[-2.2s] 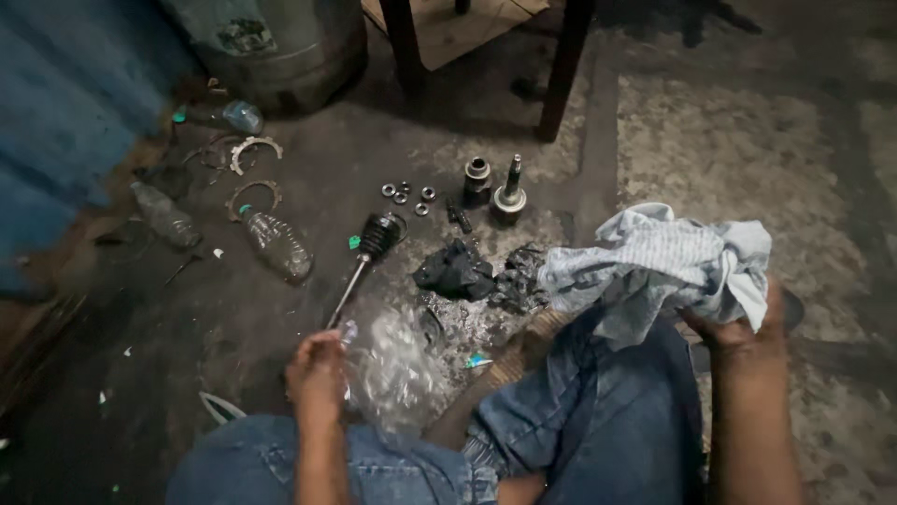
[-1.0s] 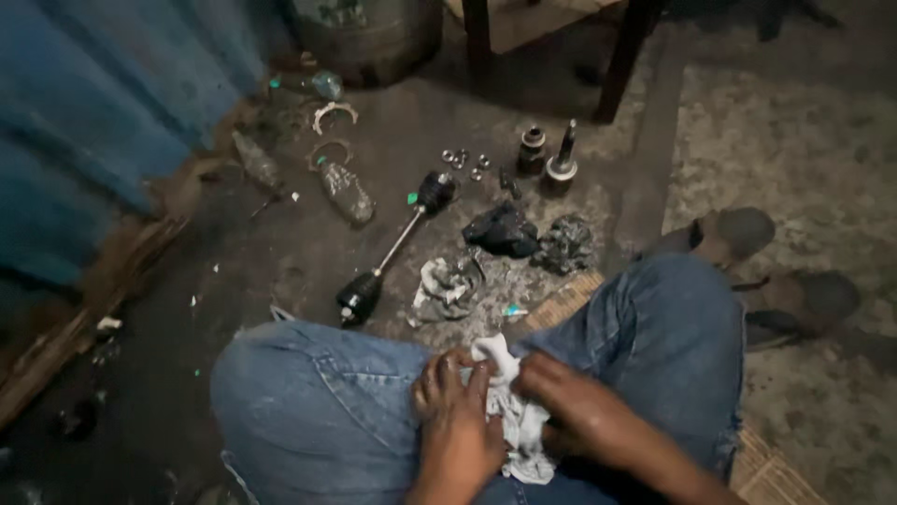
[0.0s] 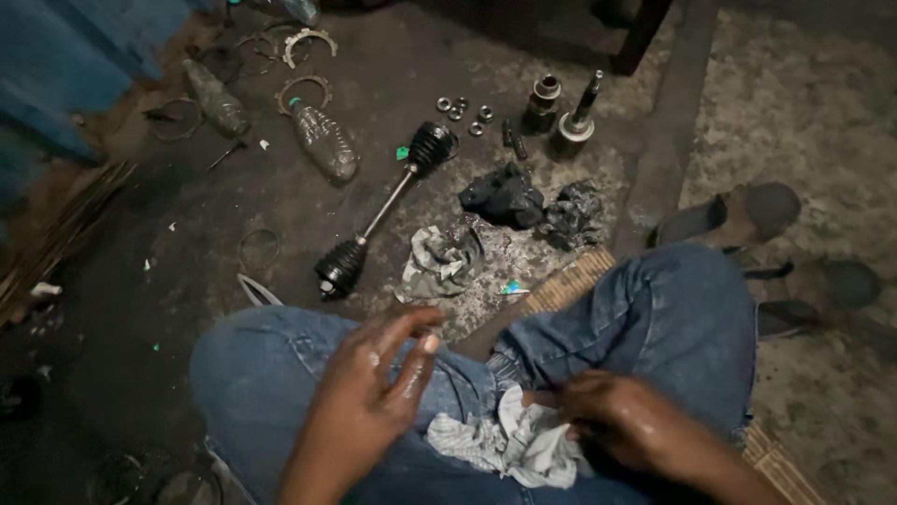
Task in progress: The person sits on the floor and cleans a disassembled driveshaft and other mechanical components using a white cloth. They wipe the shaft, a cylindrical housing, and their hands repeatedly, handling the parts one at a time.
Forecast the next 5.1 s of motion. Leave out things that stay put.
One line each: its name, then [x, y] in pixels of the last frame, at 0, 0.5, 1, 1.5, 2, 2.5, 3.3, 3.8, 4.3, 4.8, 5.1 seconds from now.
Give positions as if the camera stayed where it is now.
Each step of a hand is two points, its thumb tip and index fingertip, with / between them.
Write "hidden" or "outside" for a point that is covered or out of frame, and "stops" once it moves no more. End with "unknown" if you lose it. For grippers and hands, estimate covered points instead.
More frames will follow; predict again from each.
plain grey-white wiping cloth: [535, 438] [599, 350] [614, 235] [577, 83] [566, 209] [560, 263] [600, 246] [563, 248] [627, 234] [584, 248] [622, 242]
left hand: [435, 341]/[437, 316] [597, 370]/[583, 352] [614, 155]/[603, 166] [594, 142]/[620, 73] [675, 417]/[679, 345] [385, 195]/[430, 94] [586, 161]/[505, 83] [571, 224]/[501, 106] [446, 219]/[451, 128] [630, 243]/[552, 148] [506, 200]/[518, 141]
right hand: [573, 435]/[546, 416] [657, 326]/[627, 318] [728, 165]/[702, 173] [582, 179]/[583, 143] [576, 151]/[578, 102] [526, 206]/[521, 161] [573, 177]/[562, 138] [553, 211]/[534, 177] [626, 152]/[602, 119] [592, 197]/[563, 165] [655, 145]/[623, 114]

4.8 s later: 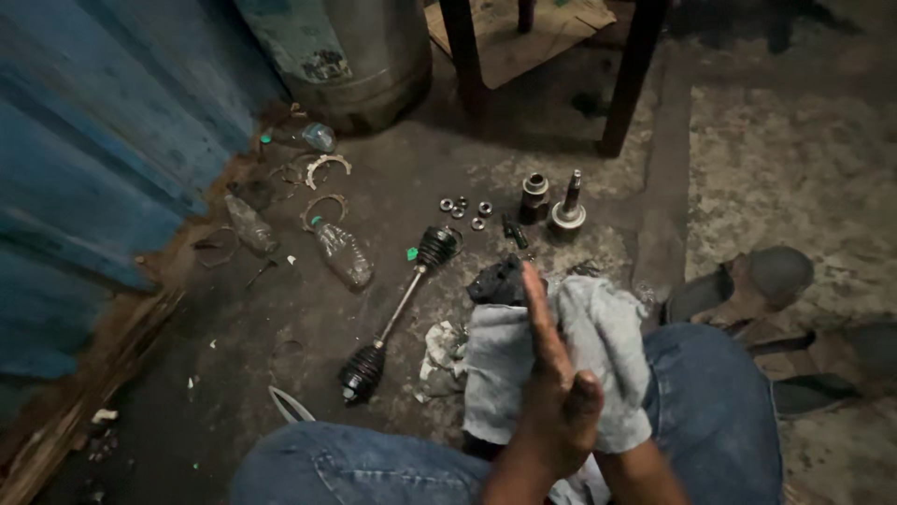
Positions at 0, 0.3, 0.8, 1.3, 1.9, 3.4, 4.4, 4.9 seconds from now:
plain grey-white wiping cloth: [577, 358] [613, 349] [584, 344] [633, 320] [610, 354] [584, 409] [413, 356] [556, 362]
left hand: [587, 383]/[522, 282] [475, 347]/[494, 275] [599, 369]/[556, 289] [587, 346]/[576, 271] [585, 425]/[586, 345] [546, 388]/[552, 363] [372, 338]/[392, 306] [477, 381]/[462, 368]
right hand: [576, 309]/[548, 279] [625, 258]/[594, 230] [573, 313]/[536, 288] [664, 255]/[619, 230] [624, 267]/[575, 247] [644, 272]/[577, 218] [561, 301]/[494, 282] [597, 282]/[581, 294]

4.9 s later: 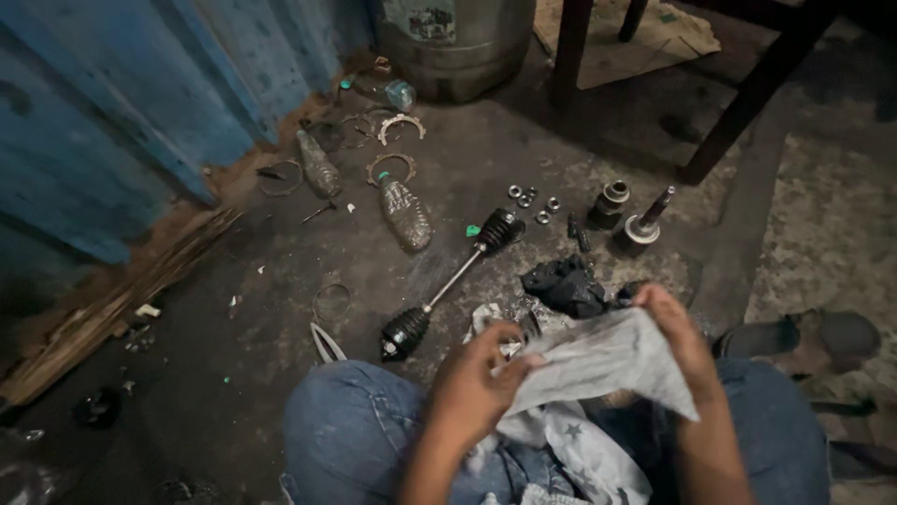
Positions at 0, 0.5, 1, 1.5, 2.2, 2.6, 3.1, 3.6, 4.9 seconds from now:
plain grey-white wiping cloth: [605, 362] [530, 353] [556, 311] [589, 364] [544, 353] [623, 335] [636, 306] [614, 271] [431, 234]
driveshaft with black rubber boots: [454, 281] [454, 281] [454, 281] [454, 281] [454, 281] [454, 281] [441, 264] [466, 274] [410, 316]
left hand: [533, 361]/[517, 346] [530, 312]/[520, 308] [621, 370]/[594, 340] [595, 350]/[593, 300] [642, 449]/[666, 414] [579, 344]/[590, 312] [472, 245]/[455, 249] [481, 254]/[478, 245] [478, 254]/[482, 243]
right hand: [657, 296]/[636, 305] [630, 306]/[594, 301] [599, 302]/[586, 309] [615, 318]/[601, 326] [577, 360]/[563, 365] [614, 335]/[600, 331] [636, 267]/[621, 255] [550, 258]/[536, 227] [429, 231]/[418, 201]

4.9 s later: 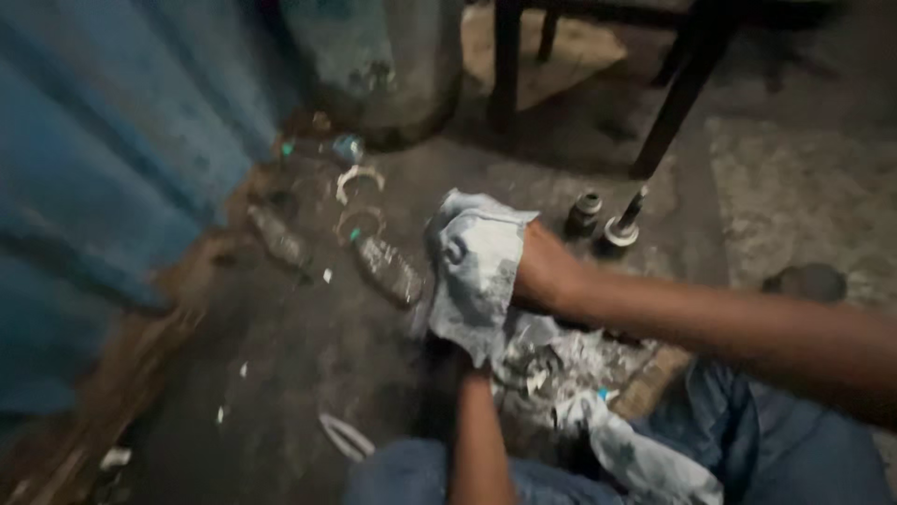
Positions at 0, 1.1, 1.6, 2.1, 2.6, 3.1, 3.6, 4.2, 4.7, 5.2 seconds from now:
plain grey-white wiping cloth: [474, 274] [631, 231] [525, 299] [493, 296] [586, 302] [587, 267] [616, 269] [632, 249] [624, 288] [523, 290]
driveshaft with black rubber boots: [451, 362] [474, 276] [493, 276] [514, 302] [542, 335] [524, 337] [521, 317] [476, 286] [490, 294] [515, 324]
left hand: [499, 281]/[499, 269] [496, 277]/[492, 261] [521, 294]/[506, 263] [563, 307]/[532, 261] [544, 350]/[562, 277] [602, 301]/[567, 286] [561, 277]/[535, 257] [514, 280]/[455, 256] [527, 289]/[478, 261] [562, 303]/[526, 266]
right hand: [471, 271]/[453, 242] [504, 298]/[491, 274] [574, 310]/[566, 294] [542, 279]/[524, 294] [622, 322]/[644, 320] [601, 318]/[591, 335] [628, 298]/[631, 319] [728, 236]/[729, 136] [609, 232]/[593, 207] [560, 299]/[524, 252]

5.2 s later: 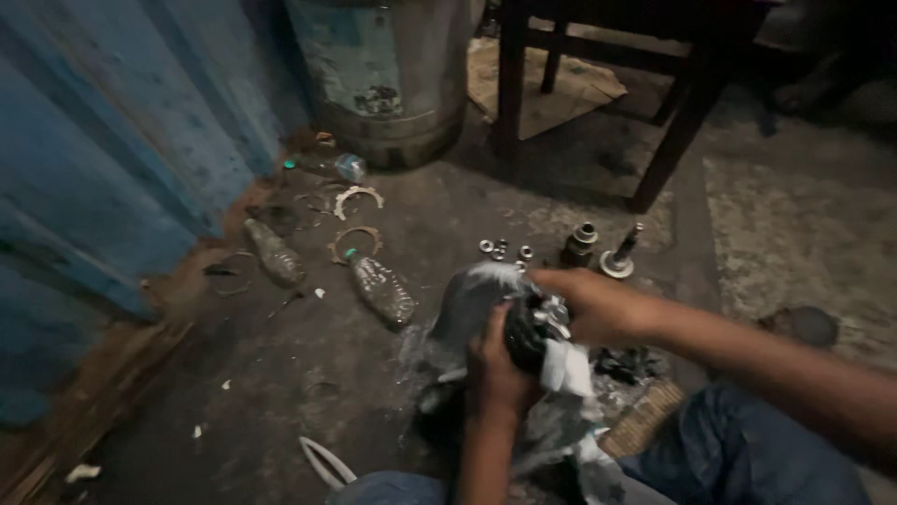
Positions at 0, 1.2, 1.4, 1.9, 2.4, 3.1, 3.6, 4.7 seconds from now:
plain grey-white wiping cloth: [512, 323] [607, 350] [610, 359] [536, 275] [645, 246] [572, 336] [563, 327] [570, 365]
driveshaft with black rubber boots: [502, 358] [531, 385] [553, 383] [542, 360] [508, 341] [508, 360] [505, 358] [541, 389]
left hand: [550, 337]/[515, 298] [564, 420]/[563, 340] [549, 405]/[544, 337] [555, 404]/[561, 325] [537, 372]/[519, 301] [548, 355]/[547, 304] [559, 349]/[544, 305] [563, 417]/[570, 349]
right hand: [547, 333]/[513, 284] [560, 313]/[551, 301] [541, 323]/[523, 309] [584, 221]/[547, 226] [631, 289]/[606, 276] [618, 362]/[620, 347] [600, 389]/[617, 376] [624, 414]/[643, 408]

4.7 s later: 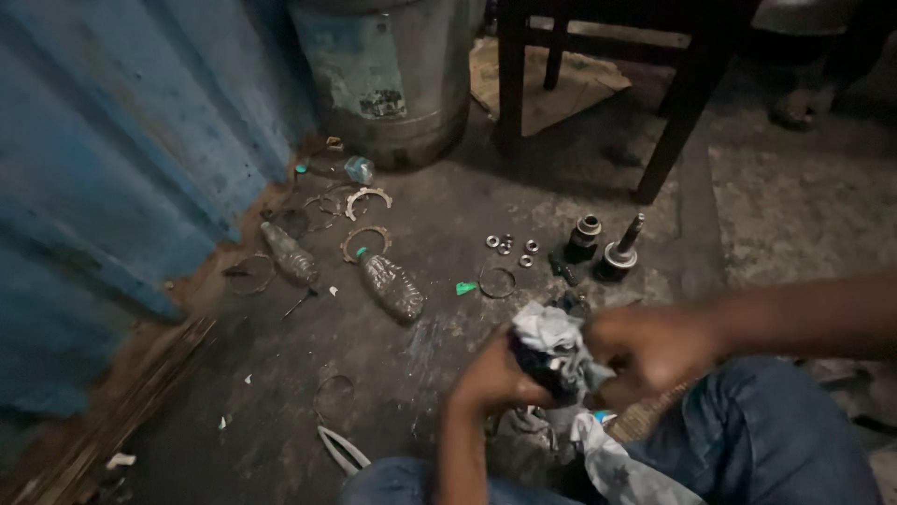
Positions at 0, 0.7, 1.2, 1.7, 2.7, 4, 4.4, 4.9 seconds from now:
plain grey-white wiping cloth: [558, 351] [564, 293] [549, 296] [574, 211] [638, 291] [607, 319] [608, 317] [472, 221]
driveshaft with black rubber boots: [533, 376] [476, 362] [479, 339] [492, 344] [498, 352] [514, 349] [519, 351] [478, 341]
left hand: [553, 402]/[561, 338] [569, 319]/[536, 293] [533, 327]/[492, 282] [518, 378]/[505, 307] [520, 392]/[503, 314] [518, 381]/[506, 312] [525, 380]/[513, 312] [510, 369]/[474, 303]
right hand: [609, 396]/[627, 390] [619, 308]/[634, 350] [639, 300]/[626, 343] [660, 134]/[647, 173] [575, 201]/[568, 146] [559, 231]/[543, 213] [544, 230]/[529, 217] [469, 164]/[462, 147]

